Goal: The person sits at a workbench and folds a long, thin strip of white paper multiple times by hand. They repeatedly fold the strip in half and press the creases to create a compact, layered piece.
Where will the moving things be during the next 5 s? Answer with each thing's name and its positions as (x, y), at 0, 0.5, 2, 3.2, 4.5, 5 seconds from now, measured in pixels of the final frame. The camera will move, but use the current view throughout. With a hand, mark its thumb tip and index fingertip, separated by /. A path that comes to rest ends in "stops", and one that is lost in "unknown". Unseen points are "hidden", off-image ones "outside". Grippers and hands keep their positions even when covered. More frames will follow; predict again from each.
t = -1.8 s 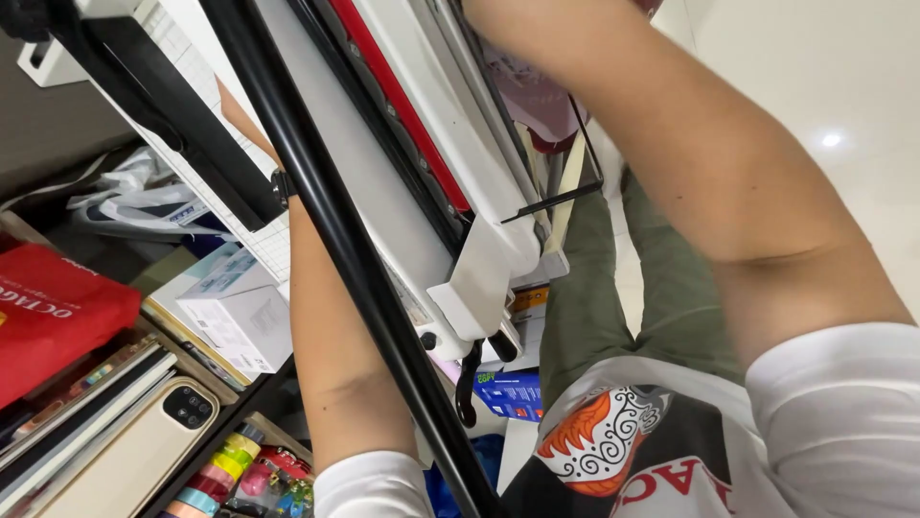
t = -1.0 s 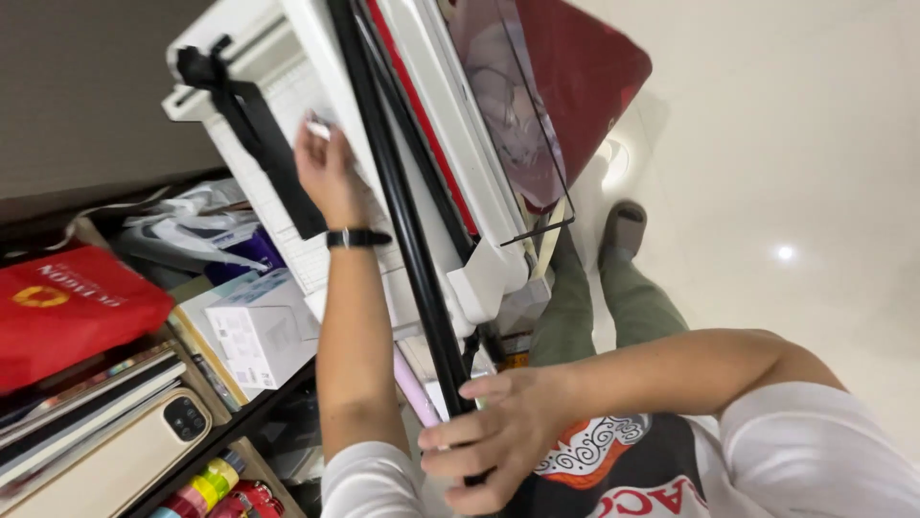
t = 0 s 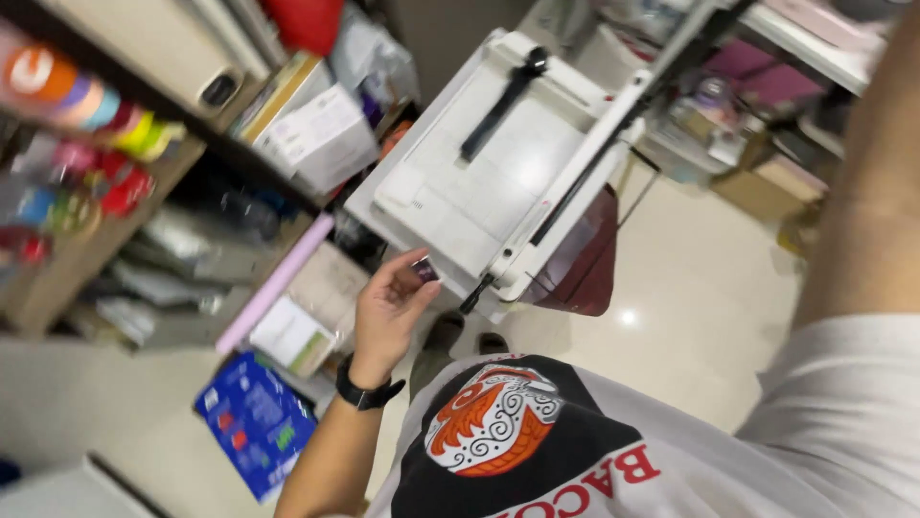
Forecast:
tiny dark purple book: (424, 269) (378, 397) outside outside outside outside
left hand: (435, 281)/(415, 245) (399, 411)/(372, 378) outside outside outside unknown

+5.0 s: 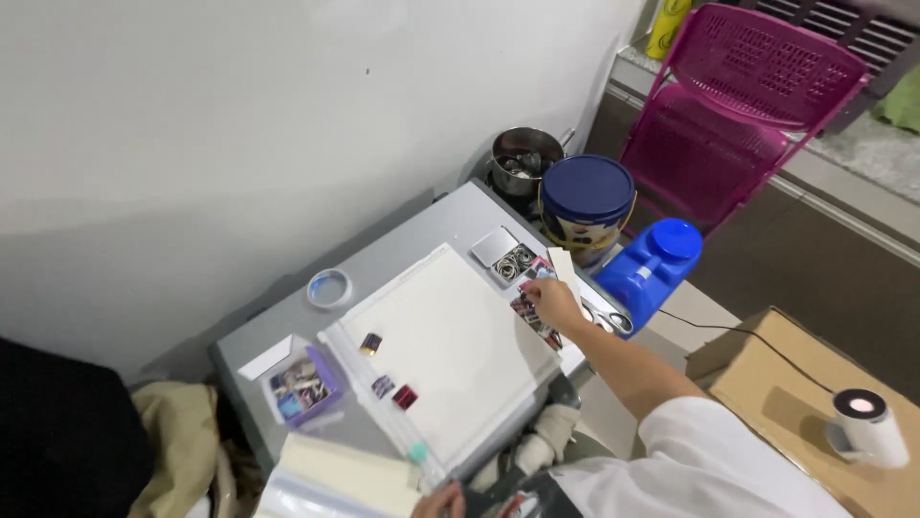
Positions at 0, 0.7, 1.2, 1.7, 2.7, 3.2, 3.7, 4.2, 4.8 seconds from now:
right hand: (535, 294)/(526, 294) (555, 340)/(553, 336) (535, 395)/(533, 396) (542, 401)/(536, 401) (540, 403)/(535, 404) (539, 397)/(528, 401) stops

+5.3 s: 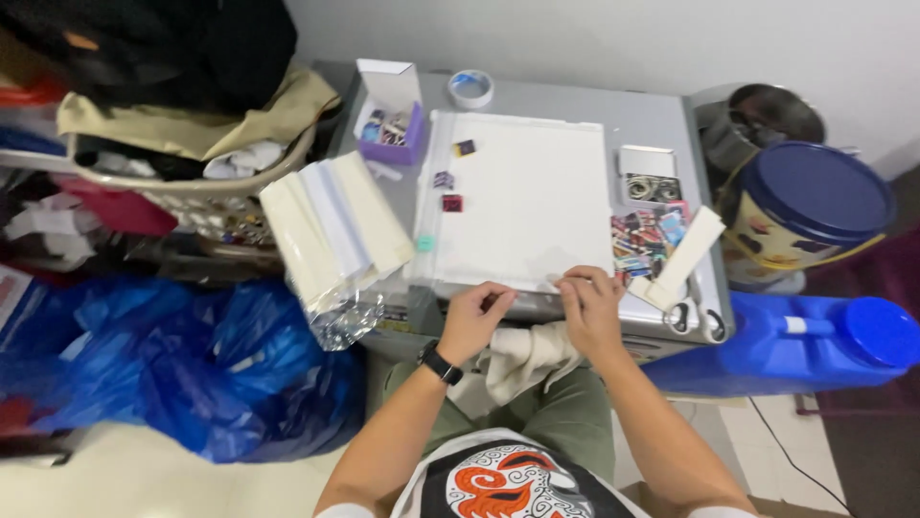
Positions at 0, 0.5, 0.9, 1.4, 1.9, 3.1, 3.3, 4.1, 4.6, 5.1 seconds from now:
left hand: (510, 291)/(514, 292) (518, 288)/(518, 287) (505, 290)/(507, 283) (504, 288)/(508, 290) (506, 290)/(509, 290) (505, 289)/(509, 289) (506, 291)/(511, 290) (506, 304)/(508, 297) (507, 297)/(509, 293) (495, 272)/(496, 265)
right hand: (563, 284)/(558, 289) (564, 284)/(560, 284) (562, 275)/(562, 279) (562, 270)/(567, 276) (564, 270)/(565, 274) (564, 267)/(568, 274) (565, 267)/(569, 273) (575, 276)/(575, 277) (624, 316)/(619, 321) (679, 286)/(675, 288)

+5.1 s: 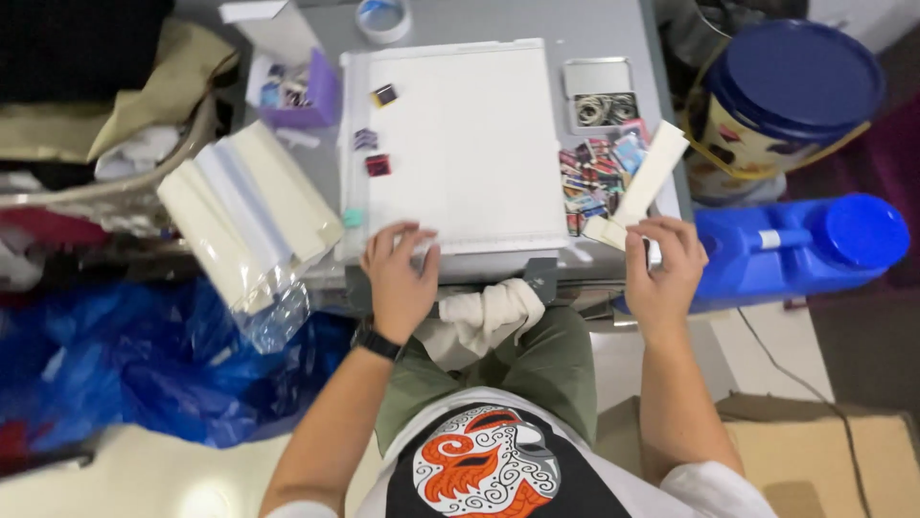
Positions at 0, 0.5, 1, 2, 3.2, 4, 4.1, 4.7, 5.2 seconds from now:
short stack of cream paper strips: (604, 232) (604, 232) (604, 232) (604, 232) (604, 232) (604, 232) (604, 232) (582, 272) (538, 312)
left hand: (430, 244)/(429, 236) (384, 177)/(388, 161) (392, 175)/(402, 164) (464, 312)/(470, 299) (617, 252)/(591, 250) (603, 259)/(593, 257) (601, 260)/(588, 260) (557, 281)/(555, 278) (534, 323)/(535, 319)
right hand: (632, 231)/(628, 234) (657, 250)/(657, 251) (648, 218)/(643, 220) (648, 174)/(682, 155) (622, 256)/(632, 232) (628, 258)/(633, 232) (637, 262)/(633, 231) (596, 282)/(607, 243) (538, 302)/(534, 274)

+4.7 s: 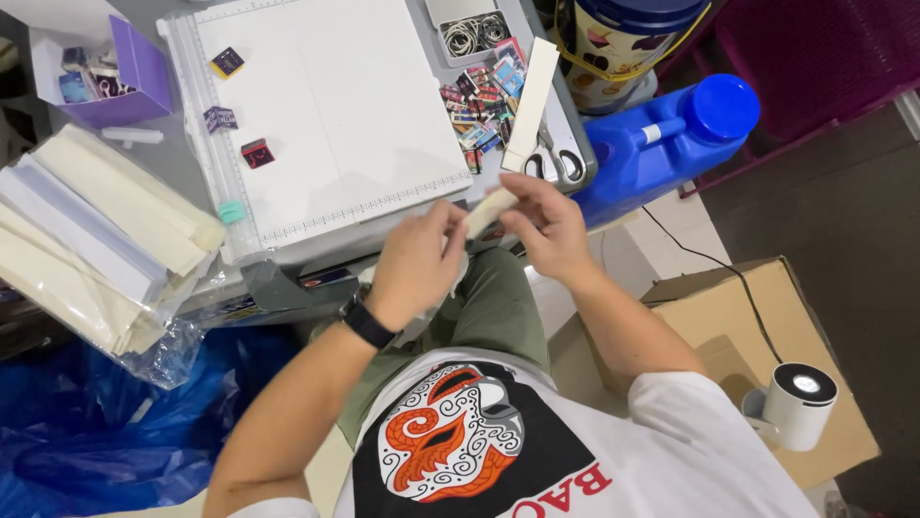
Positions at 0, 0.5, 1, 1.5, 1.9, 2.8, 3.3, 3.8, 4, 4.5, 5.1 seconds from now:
short stack of cream paper strips: (487, 211) (454, 261) (426, 268) (421, 281) (418, 287) (420, 295) (420, 300) (421, 301) (421, 302) (417, 294) (418, 304)
left hand: (464, 227)/(462, 224) (446, 274)/(448, 270) (416, 280)/(416, 267) (410, 291)/(407, 274) (407, 299)/(400, 274) (412, 309)/(401, 279) (414, 312)/(403, 280) (413, 312)/(402, 282) (412, 313)/(403, 283) (397, 304)/(396, 284) (397, 308)/(403, 293)
right hand: (501, 218)/(502, 175) (445, 252)/(435, 224) (414, 330)/(402, 224) (403, 324)/(398, 250) (401, 329)/(393, 272) (406, 333)/(398, 277) (409, 341)/(407, 271) (409, 343)/(409, 272) (408, 344)/(408, 275) (430, 332)/(418, 304) (414, 278)/(409, 283)

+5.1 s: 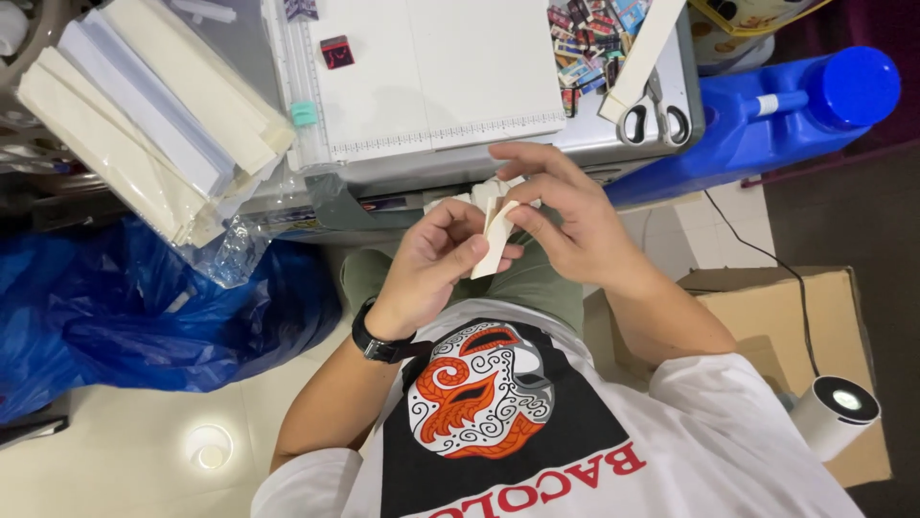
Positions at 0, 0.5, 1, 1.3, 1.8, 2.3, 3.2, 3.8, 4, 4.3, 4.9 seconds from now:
short stack of cream paper strips: (494, 239) (495, 247) (501, 244) (503, 248) (498, 246) (496, 245) (476, 235) (479, 226) (480, 223) (476, 219) (498, 174)
long cream paper strips: (643, 55) (643, 55) (643, 55) (643, 55) (643, 55) (643, 55) (643, 55) (638, 49) (646, 45) (672, 31) (522, 94)
left hand: (486, 237)/(488, 223) (500, 240)/(492, 218) (505, 244)/(494, 222) (511, 259)/(496, 225) (507, 267)/(492, 225) (502, 274)/(488, 232) (487, 257)/(473, 231) (486, 250)/(473, 228) (487, 246)/(474, 226) (481, 240)/(469, 220) (502, 192)/(492, 178)
right hand: (512, 208)/(503, 213) (471, 269)/(472, 207) (485, 275)/(505, 244) (481, 280)/(502, 247) (484, 283)/(495, 250) (481, 286)/(494, 253) (585, 178)/(597, 120) (639, 29)/(675, 8) (647, 20)/(666, 29) outside (525, 99)/(527, 62)

